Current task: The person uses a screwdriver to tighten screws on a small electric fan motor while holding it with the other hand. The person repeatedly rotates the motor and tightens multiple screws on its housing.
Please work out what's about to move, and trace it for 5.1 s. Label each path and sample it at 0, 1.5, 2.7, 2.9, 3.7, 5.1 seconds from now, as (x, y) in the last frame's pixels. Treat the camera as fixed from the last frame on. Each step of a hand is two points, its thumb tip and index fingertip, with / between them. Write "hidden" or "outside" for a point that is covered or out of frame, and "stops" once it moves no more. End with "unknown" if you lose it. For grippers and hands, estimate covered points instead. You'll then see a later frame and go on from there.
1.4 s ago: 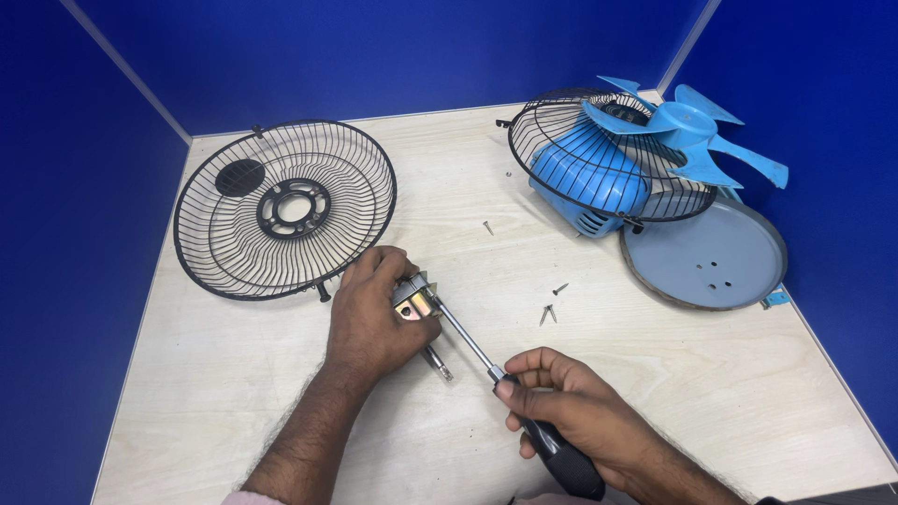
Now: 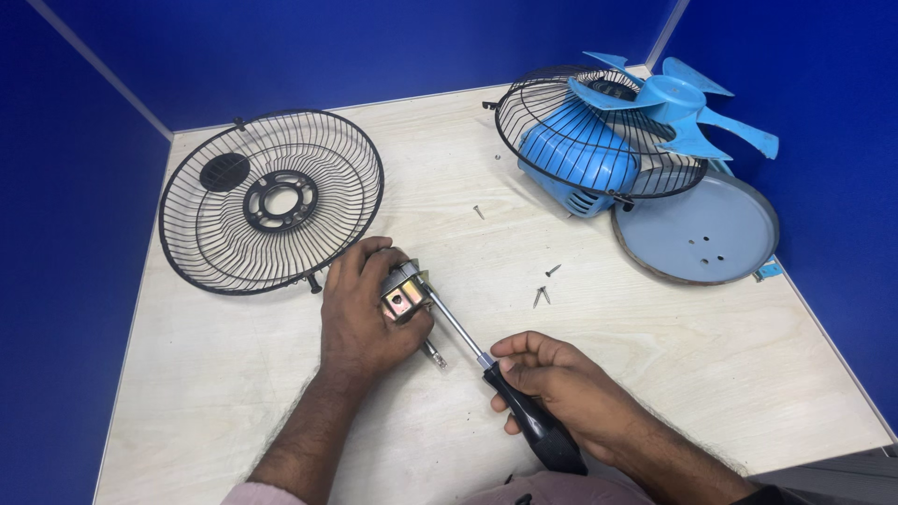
right hand: (505, 360)/(493, 360) (496, 370)/(488, 363) (495, 378)/(491, 359) (512, 357)/(496, 363) (511, 361)/(489, 363) (502, 337)/(484, 356)

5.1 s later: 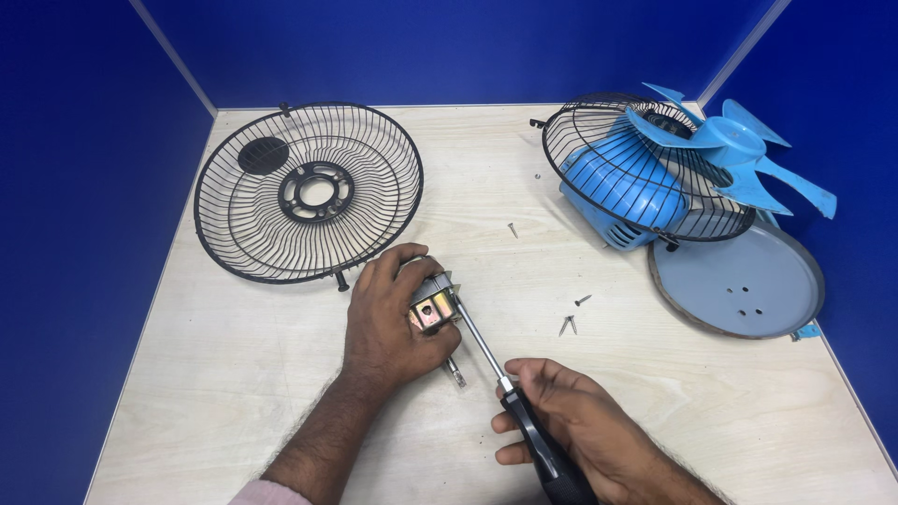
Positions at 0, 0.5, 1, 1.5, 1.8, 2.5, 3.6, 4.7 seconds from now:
right hand: (527, 364)/(504, 379) (506, 392)/(499, 378) (502, 395)/(499, 382) (511, 394)/(504, 382) (522, 371)/(504, 376) (512, 392)/(507, 380) (533, 383)/(516, 375) (533, 383)/(510, 375)

